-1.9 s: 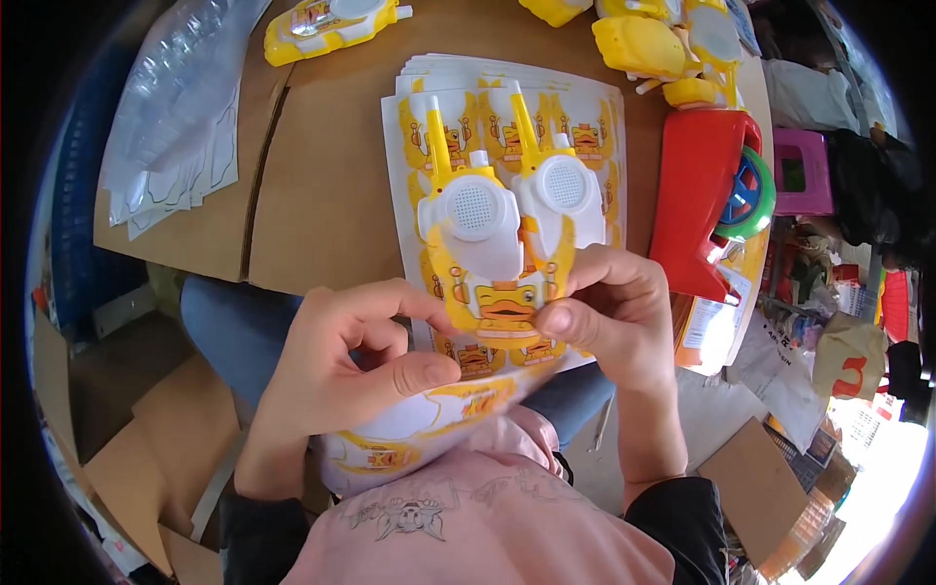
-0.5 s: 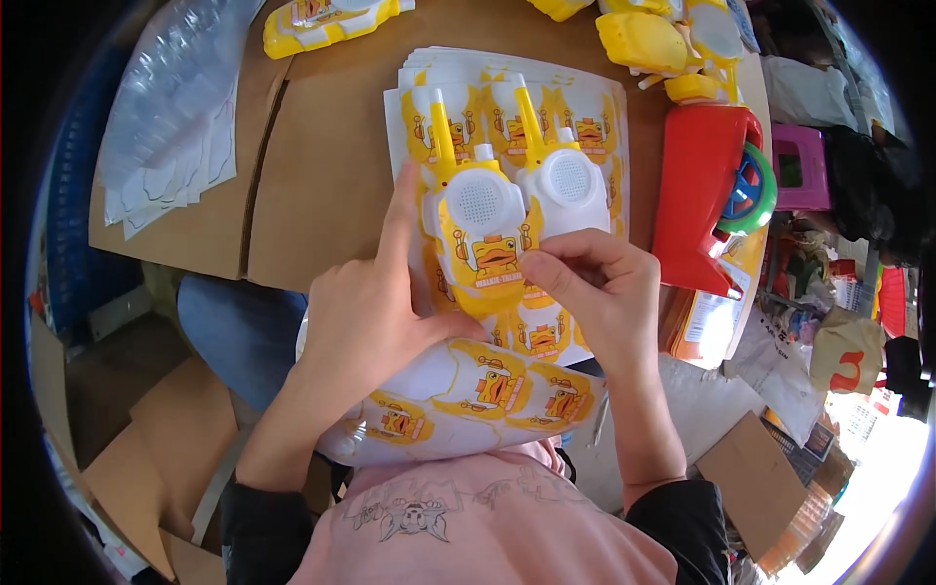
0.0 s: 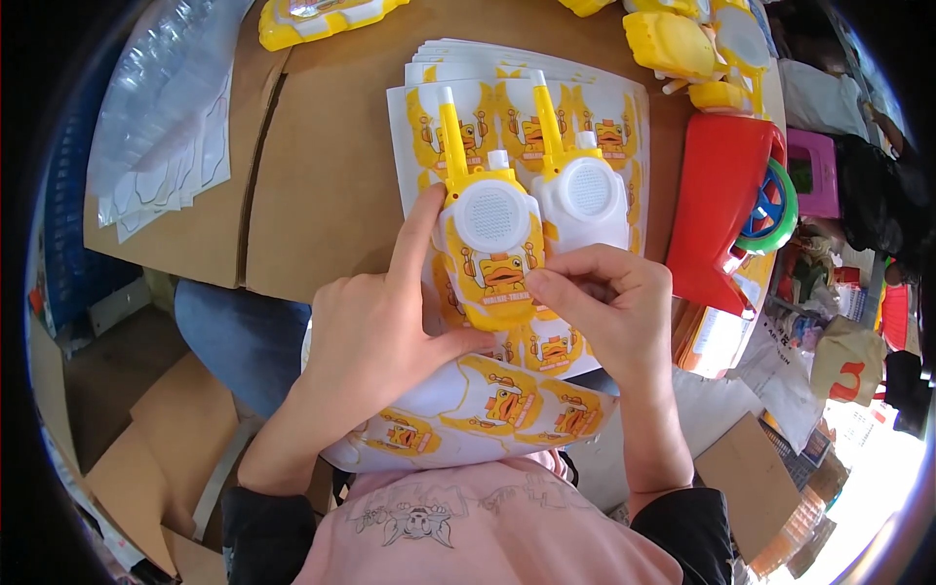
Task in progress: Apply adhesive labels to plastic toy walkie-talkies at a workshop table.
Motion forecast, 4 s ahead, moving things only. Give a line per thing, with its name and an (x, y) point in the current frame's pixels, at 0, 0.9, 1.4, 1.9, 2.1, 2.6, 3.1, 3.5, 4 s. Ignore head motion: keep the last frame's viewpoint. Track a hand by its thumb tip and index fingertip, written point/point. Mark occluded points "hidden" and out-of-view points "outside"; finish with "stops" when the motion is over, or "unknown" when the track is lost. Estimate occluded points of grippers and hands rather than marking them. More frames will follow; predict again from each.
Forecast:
yellow duck sticker: (502, 276) (506, 275) (507, 276) (508, 278) (508, 278) (517, 281) (533, 274) (661, 223) (507, 286)
yellow and white toy walkie-talkie: (493, 238) (497, 239) (499, 239) (497, 242) (497, 242) (502, 243) (523, 242) (516, 242) (499, 249)
yellow and white toy walkie-talkie: (588, 209) (588, 209) (588, 209) (588, 209) (588, 209) (588, 209) (588, 209) (607, 191) (607, 190)
left hand: (482, 345)/(430, 193) (483, 345)/(435, 197) (485, 345)/(433, 198) (469, 350)/(426, 194) (453, 352)/(410, 196) (471, 359)/(422, 191) (501, 338)/(465, 194) (493, 337)/(454, 203) (491, 343)/(439, 210)
right hand: (537, 281)/(540, 273) (538, 280)/(543, 273) (540, 281)/(546, 275) (540, 283)/(546, 277) (538, 282)/(545, 276) (548, 283)/(550, 271) (564, 272)/(566, 265) (656, 233)/(656, 230) (534, 286)/(550, 279)

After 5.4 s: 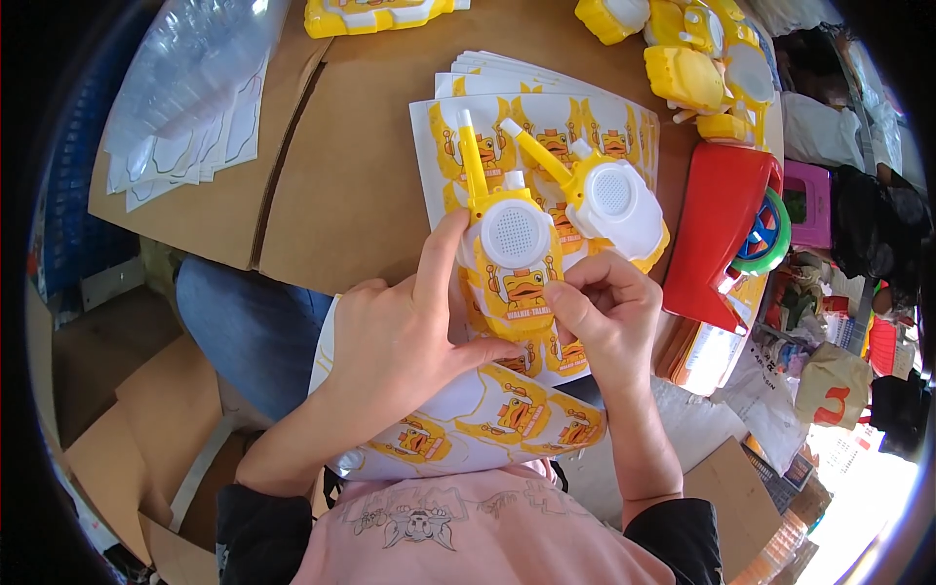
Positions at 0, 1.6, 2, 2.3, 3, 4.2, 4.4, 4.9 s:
yellow duck sticker: (522, 288) (522, 291) (526, 289) (526, 289) (533, 288) (525, 293) (551, 294) (539, 292)
partly used sticker sheet: (461, 414) (461, 414) (461, 414) (461, 414) (452, 409) (212, 176) (252, 154) (252, 154)
left hand: (512, 359)/(458, 214) (514, 358)/(458, 215) (512, 358)/(459, 214) (510, 358)/(460, 215) (454, 342)/(484, 227) unknown
right hand: (549, 289)/(560, 289) (551, 287)/(558, 291) (550, 286)/(560, 288) (552, 285)/(560, 288) (557, 283)/(565, 286) (553, 287)/(563, 289) (576, 290)/(585, 291) (570, 287)/(580, 289)

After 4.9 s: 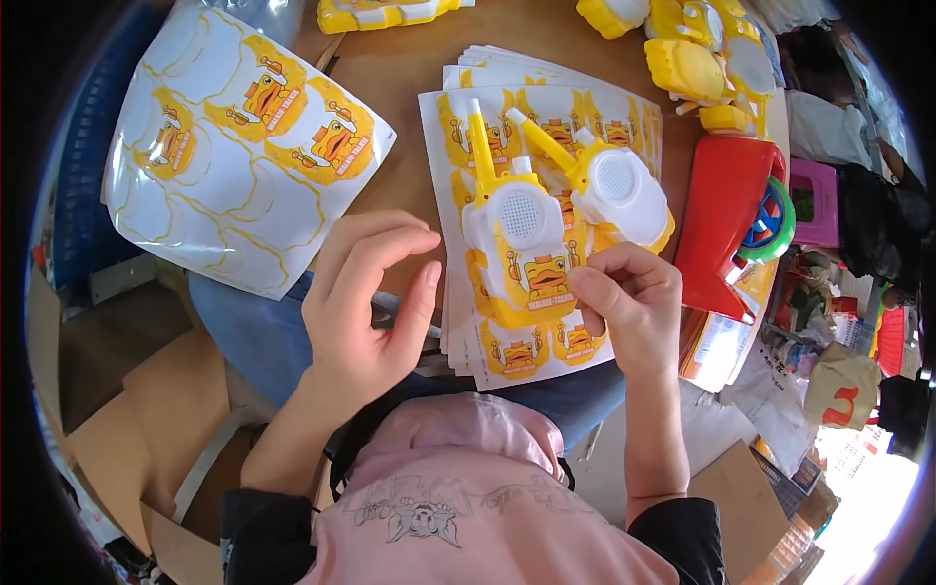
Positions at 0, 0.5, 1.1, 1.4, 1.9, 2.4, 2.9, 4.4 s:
yellow duck sticker: (546, 279) (754, 176) (763, 106) (807, 168) (657, 239) (562, 308) (548, 309) (552, 287)
yellow and white toy walkie-talkie: (524, 237) (524, 237) (633, 113) (672, 208) (548, 249) stops
partly used sticker sheet: (238, 154) (237, 151) (458, 262) (524, 228) (514, 233) stops
left hand: (433, 276)/(424, 236) (361, 267)/(328, 173) (484, 480)/(522, 445) (559, 398)/(599, 359) (473, 300)/(441, 236) (503, 309)/(485, 299) (515, 318)/(485, 286) (529, 344)/(494, 244)
right hand: (576, 274)/(585, 277) (548, 307)/(681, 182) (620, 167)/(722, 118) (642, 288)/(766, 179) (617, 303)/(668, 272) (595, 322)/(601, 311) (574, 318)/(588, 312) (576, 292)/(592, 292)

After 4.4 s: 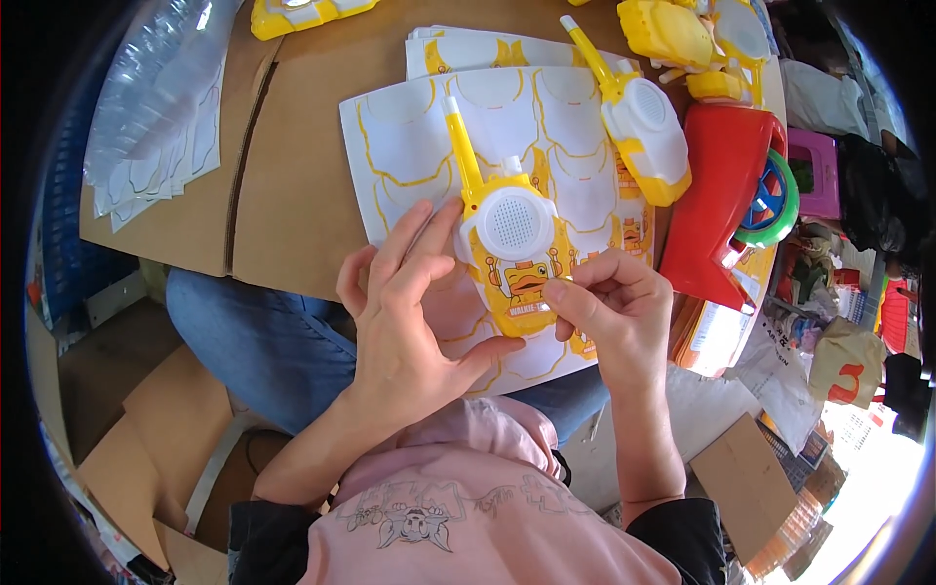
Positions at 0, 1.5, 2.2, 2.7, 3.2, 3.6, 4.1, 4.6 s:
left hand: (507, 344)/(456, 242) (508, 343)/(470, 244) (508, 339)/(472, 241) (506, 338)/(474, 240) (506, 334)/(475, 242) (507, 334)/(486, 258) (505, 335)/(494, 262) (500, 334)/(511, 268)

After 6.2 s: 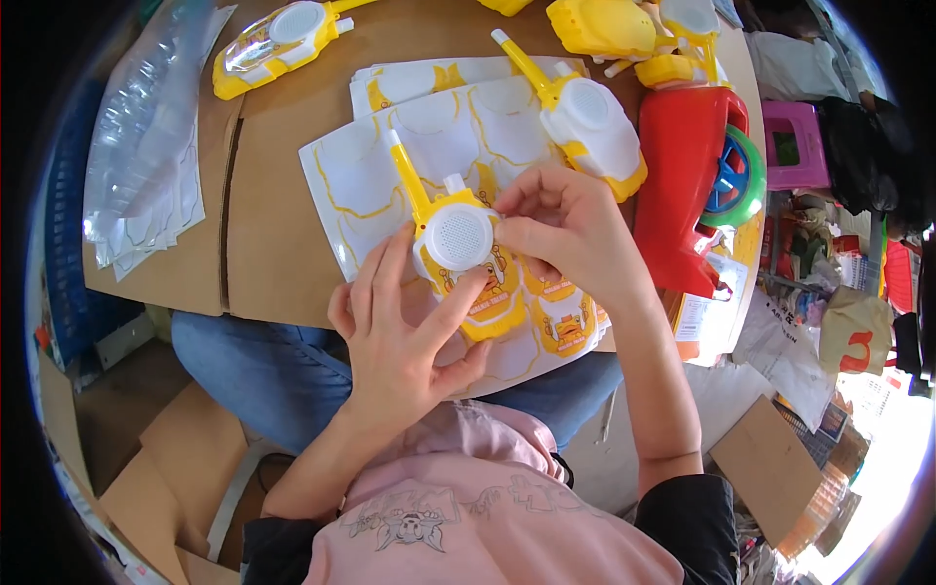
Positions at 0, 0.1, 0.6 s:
right hand: (500, 228)/(506, 217) (491, 214)/(501, 214) (508, 287)/(515, 237)

